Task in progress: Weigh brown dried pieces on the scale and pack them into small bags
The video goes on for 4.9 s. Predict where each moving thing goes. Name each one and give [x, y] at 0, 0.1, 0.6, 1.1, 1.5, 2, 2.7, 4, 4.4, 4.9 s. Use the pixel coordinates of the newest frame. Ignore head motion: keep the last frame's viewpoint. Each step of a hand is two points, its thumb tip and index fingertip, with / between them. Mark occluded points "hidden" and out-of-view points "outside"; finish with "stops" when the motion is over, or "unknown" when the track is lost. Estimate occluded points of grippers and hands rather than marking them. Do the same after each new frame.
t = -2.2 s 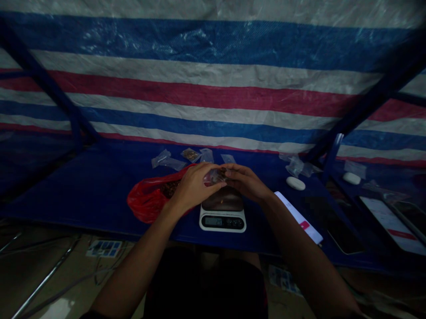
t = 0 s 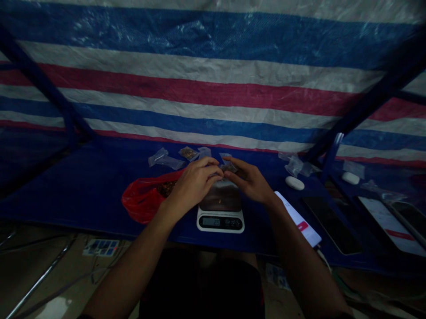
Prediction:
small clear bag of brown pieces: [224, 172] [224, 173] [225, 175] [224, 174] [223, 167] [224, 169] [222, 166] [201, 160] [216, 168] [223, 178]
left hand: [220, 175]/[224, 176] [220, 175]/[224, 177] [223, 174]/[227, 175] [228, 178]/[227, 172] [227, 173]/[224, 167] [230, 179]/[224, 160] [228, 176]/[222, 153] [200, 150]/[201, 151] [214, 163]/[217, 165] [222, 175]/[225, 179]
right hand: [225, 174]/[221, 158] [225, 173]/[220, 159] [227, 170]/[227, 164] [228, 165]/[227, 164] [230, 163]/[228, 160] [226, 166]/[226, 162] [228, 167]/[230, 156] [221, 201]/[218, 201] [229, 164]/[227, 164] [226, 170]/[219, 168]

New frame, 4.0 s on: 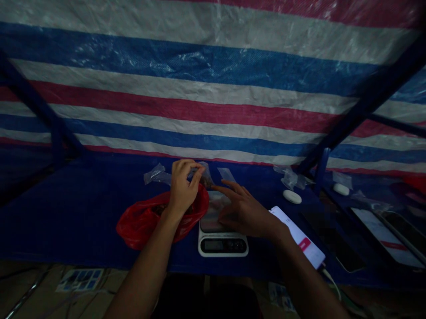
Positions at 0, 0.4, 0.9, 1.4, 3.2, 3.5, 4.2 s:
small clear bag of brown pieces: [203, 180] [218, 188] [226, 199] [207, 178] hidden hidden [211, 183]
red plastic bag of dried pieces: [156, 219] [156, 219] [156, 219] [156, 219] [161, 235] [159, 245] [170, 239]
left hand: [202, 169]/[203, 170] [216, 183]/[220, 185] [225, 196]/[228, 200] [209, 170]/[213, 166] [170, 227]/[174, 222] [166, 224]/[176, 219] [179, 217]/[184, 215]
right hand: [225, 222]/[221, 223] [232, 185]/[230, 184] [229, 190]/[222, 189] [235, 181]/[229, 180] [187, 210]/[185, 211] [184, 208]/[176, 208] [224, 198]/[220, 194]

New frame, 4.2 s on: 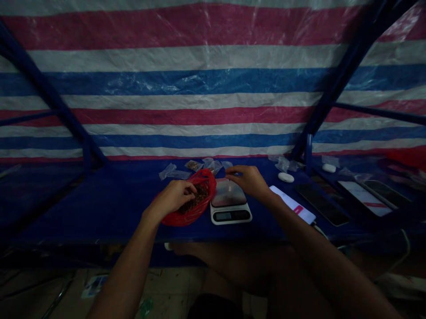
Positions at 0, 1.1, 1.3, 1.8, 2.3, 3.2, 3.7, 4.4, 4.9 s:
left hand: [193, 196]/[197, 195] [231, 182]/[236, 181] [232, 182]/[237, 183] [233, 182]/[241, 178] [228, 176]/[236, 168] [224, 176]/[227, 176] [198, 199]/[207, 198] [206, 185]/[211, 184] [231, 181]/[236, 182]
right hand: [227, 177]/[223, 175] [237, 202]/[233, 203] [238, 200]/[234, 202] [243, 182]/[242, 183] [234, 180]/[233, 182] [250, 182]/[245, 184] [245, 183]/[239, 181] [255, 183]/[250, 182] [258, 183]/[253, 181]

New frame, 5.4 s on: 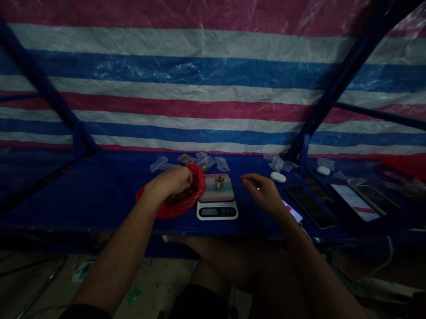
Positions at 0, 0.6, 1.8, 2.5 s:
left hand: [188, 183]/[193, 186] [193, 183]/[195, 185] [180, 191]/[185, 190] [218, 179]/[225, 179]
right hand: [243, 180]/[239, 179] [233, 181]/[228, 180] [241, 179]/[235, 178] [249, 182]/[243, 181]

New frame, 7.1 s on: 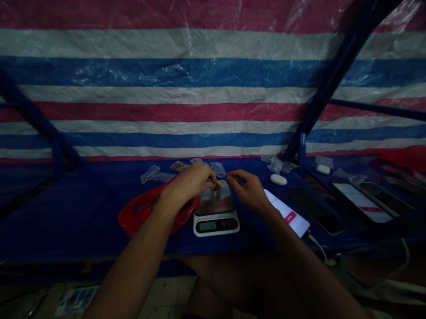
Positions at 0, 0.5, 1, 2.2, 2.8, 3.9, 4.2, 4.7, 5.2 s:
left hand: [213, 184]/[218, 186] [218, 181]/[224, 181] [221, 182]/[226, 179] [208, 188]/[210, 191] [214, 184]/[221, 187] [217, 186]/[221, 185] [207, 187]/[212, 187] [214, 241]/[223, 240] [216, 257]/[224, 258]
right hand: [228, 178]/[225, 177] [226, 181]/[221, 178] [225, 189]/[222, 190] [228, 182]/[224, 183] [221, 182]/[217, 182] [219, 182]/[220, 181] [221, 184]/[223, 183] [231, 179]/[225, 179] [216, 185]/[216, 183]

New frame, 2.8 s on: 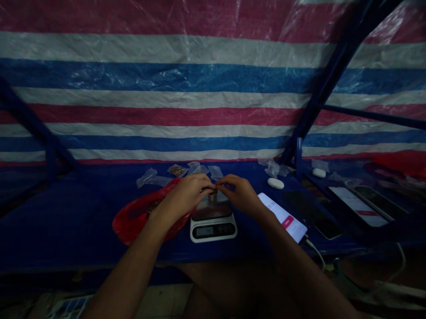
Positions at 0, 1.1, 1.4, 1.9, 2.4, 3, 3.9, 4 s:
left hand: [211, 189]/[218, 192] [215, 191]/[219, 190] [204, 193]/[209, 192] [211, 249]/[220, 248] [213, 266]/[221, 266] [212, 262]/[219, 264] [218, 261]/[227, 259] [218, 261]/[227, 260]
right hand: [218, 188]/[214, 187] [217, 187]/[218, 186] [219, 188]/[220, 187] [228, 183]/[223, 184] [214, 191]/[214, 188] [247, 190]/[242, 191] [216, 187]/[212, 193] [215, 188]/[212, 194]

